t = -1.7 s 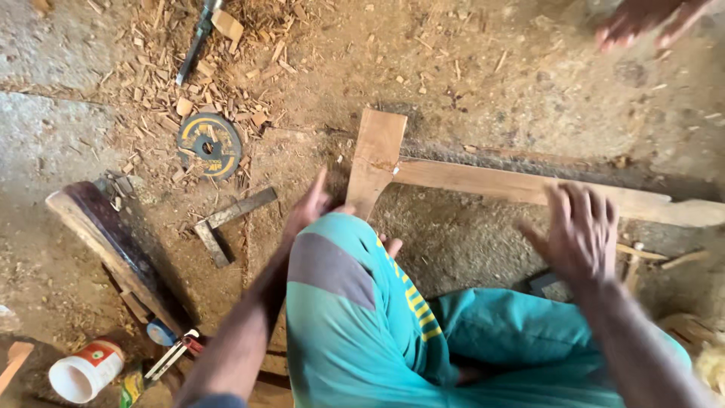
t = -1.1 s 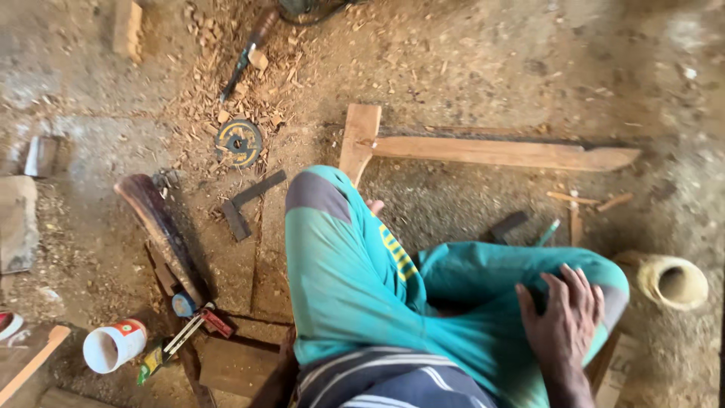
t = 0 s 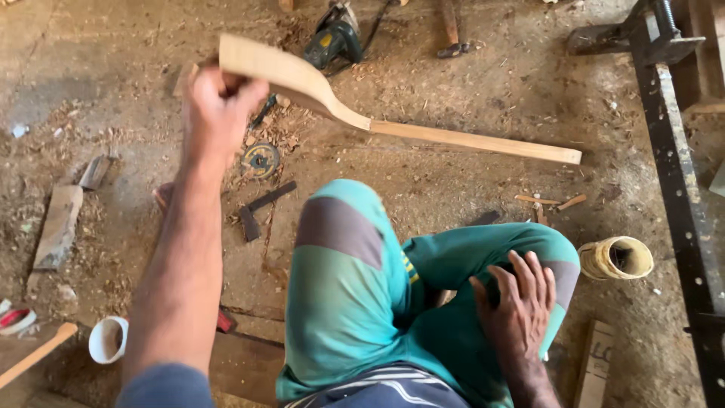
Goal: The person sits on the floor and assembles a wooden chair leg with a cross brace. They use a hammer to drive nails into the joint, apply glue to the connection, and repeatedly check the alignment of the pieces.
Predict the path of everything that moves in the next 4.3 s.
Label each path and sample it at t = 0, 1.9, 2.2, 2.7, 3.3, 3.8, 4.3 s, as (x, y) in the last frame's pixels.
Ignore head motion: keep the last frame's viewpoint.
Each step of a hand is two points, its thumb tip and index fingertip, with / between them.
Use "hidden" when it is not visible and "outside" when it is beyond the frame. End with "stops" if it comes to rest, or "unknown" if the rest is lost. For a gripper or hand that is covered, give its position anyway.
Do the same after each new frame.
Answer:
wooden chair leg with cross brace: (365, 124) (364, 107) (378, 147) (367, 164) (330, 143) (360, 130) (344, 127)
small flat wooden stick: (572, 202) (572, 202) (572, 202) (572, 202) (548, 199) (464, 177) (389, 158)
left hand: (263, 87)/(256, 79) (354, 78)/(362, 71) (288, 173)/(299, 160) (273, 200)/(281, 194) (322, 194)/(325, 183) (311, 211)/(307, 190) (312, 214)/(302, 192)
right hand: (475, 281)/(495, 266) (448, 215)/(461, 209) (485, 217)/(501, 209) (568, 221)/(561, 211) (559, 196)/(551, 203) (512, 145)/(513, 147) (386, 142)/(382, 141)

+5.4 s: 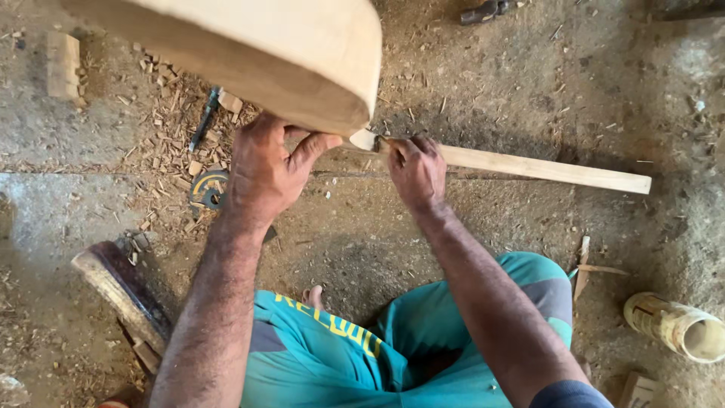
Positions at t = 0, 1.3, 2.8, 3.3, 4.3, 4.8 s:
wooden chair leg with cross brace: (367, 139) (315, 96) (340, 147) (376, 212) (354, 275) (363, 269)
small flat wooden stick: (391, 143) hidden (393, 174) (381, 233) (427, 267) (434, 245)
left hand: (335, 134)/(316, 110) (351, 72)/(323, 29) (346, 46)/(339, 33) (324, 84)/(300, 87) (278, 172)/(277, 173) (303, 180)/(304, 181)
right hand: (394, 144)/(392, 142) (387, 153)/(392, 148) (398, 179)/(400, 171) (388, 238)/(388, 235) (431, 280)/(433, 269) (436, 248)/(436, 243)

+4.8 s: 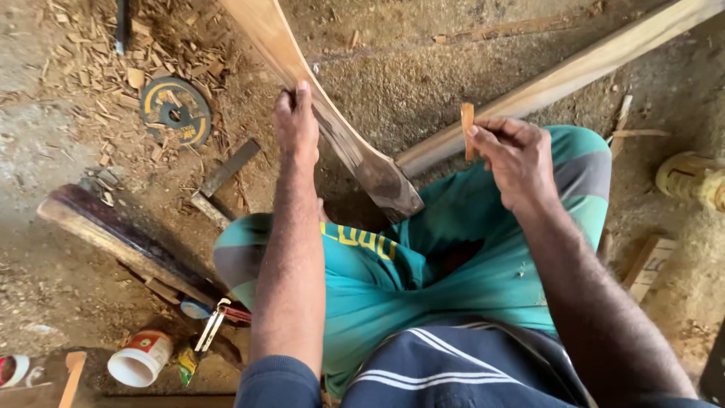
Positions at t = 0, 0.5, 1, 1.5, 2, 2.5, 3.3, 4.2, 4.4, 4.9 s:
wooden chair leg with cross brace: (387, 172) (401, 186) (421, 150) stops
small flat wooden stick: (468, 131) (541, 118) (553, 131) (552, 135) (548, 138) (556, 126) outside outside (521, 2) (506, 23)
left hand: (302, 81)/(304, 85) (347, 21)/(348, 19) outside outside outside outside outside outside outside outside
right hand: (471, 131)/(471, 126) (548, 129)/(543, 125) (558, 134)/(551, 133) (562, 136)/(549, 135) (555, 139)/(547, 137) (562, 128)/(552, 127) outside outside outside (520, 15)/(507, 17)

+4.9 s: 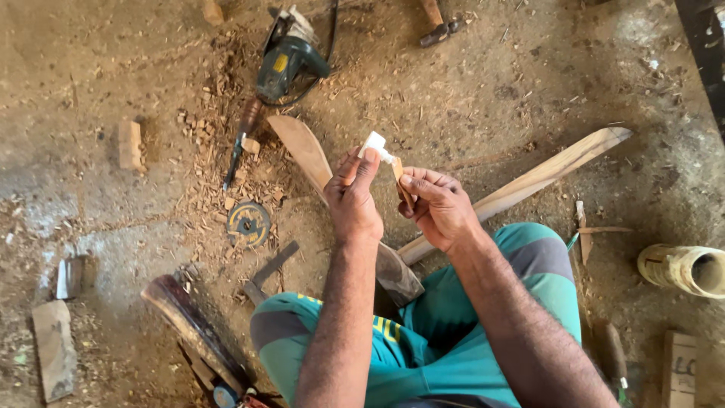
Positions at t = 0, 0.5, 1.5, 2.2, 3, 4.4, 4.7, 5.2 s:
small flat wooden stick: (402, 181) (405, 236) (410, 250) (419, 251) (412, 238) (384, 243) (350, 243) (346, 241)
small white plastic glue cap: (375, 146) (303, 197) (329, 222) (329, 224) (327, 225) (338, 232) stops
left hand: (370, 157)/(367, 145) (300, 209)/(306, 201) (321, 226)/(332, 226) (322, 230)/(335, 226) (321, 229)/(335, 228) (326, 234)/(345, 232) stops
right hand: (409, 177)/(403, 178) (410, 236)/(409, 235) (419, 258)/(414, 254) (428, 256)/(425, 255) (425, 235)/(421, 239) (390, 249)/(391, 236) (356, 246)/(361, 240) (351, 244)/(355, 237)

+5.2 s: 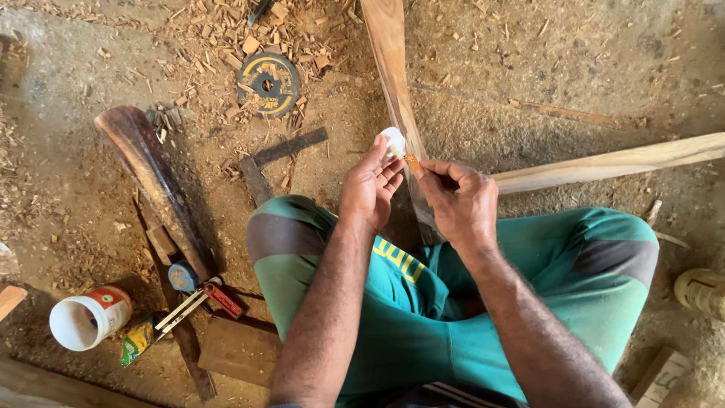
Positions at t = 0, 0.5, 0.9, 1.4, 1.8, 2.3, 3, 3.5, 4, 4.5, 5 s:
small flat wooden stick: (413, 165) (407, 170) (435, 175) (466, 185) (442, 182) (440, 190) (444, 203) (450, 196) (451, 197) (435, 209) (473, 196)
small white plastic glue cap: (392, 143) (388, 140) (413, 154) (434, 174) (438, 183) (438, 191) (445, 195) (442, 194) (440, 196) (446, 203) (454, 137)
left hand: (378, 142)/(392, 147) (376, 146)/(384, 141) (418, 173)/(405, 143) (432, 192)/(429, 157) (432, 197)/(435, 166) (433, 200)/(437, 173) (429, 210)/(443, 178) (430, 210)/(439, 177) (436, 214)/(436, 178) (435, 214)/(449, 187) (452, 153)/(458, 124)
right hand: (422, 173)/(425, 164) (413, 175)/(410, 171) (446, 184)/(439, 178) (481, 194)/(483, 183) (456, 196)/(451, 178) (454, 200)/(449, 186) (456, 206)/(452, 203) (458, 203)/(462, 192) (463, 206)/(460, 196) (448, 211)/(444, 210) (486, 205)/(481, 201)

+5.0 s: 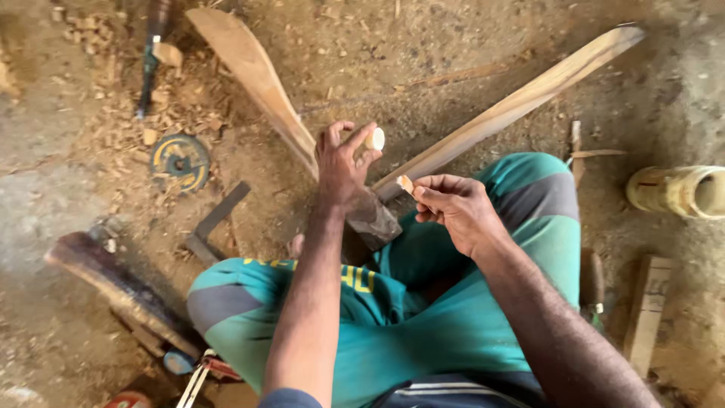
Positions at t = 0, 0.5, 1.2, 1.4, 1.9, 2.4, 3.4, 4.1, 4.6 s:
wooden chair leg with cross brace: (372, 198) (372, 198) (372, 198) (372, 198) (372, 198) (372, 198) (372, 198) (337, 195) (351, 194)
small flat wooden stick: (408, 186) (421, 181) (403, 214) (408, 213) (407, 203) (411, 218) (432, 209) (378, 210) (376, 209)
small white plastic glue cap: (375, 139) (394, 175) (395, 205) (393, 201) (387, 209) (390, 213) (381, 117) stops
left hand: (383, 153)/(374, 126) (409, 192)/(389, 161) (395, 205)/(399, 192) (404, 209)/(389, 191) (406, 222)/(380, 199) (408, 227)/(383, 202) (340, 194)/(280, 190) (373, 222)/(294, 205) (374, 235)/(306, 211)
right hand: (421, 189)/(418, 187) (441, 187)/(439, 173) (415, 213)/(409, 213) (424, 214)/(418, 215) (415, 220)/(416, 202) (430, 228)/(424, 215) (439, 210)/(435, 199) (386, 218)/(386, 217) (384, 221)/(385, 215)

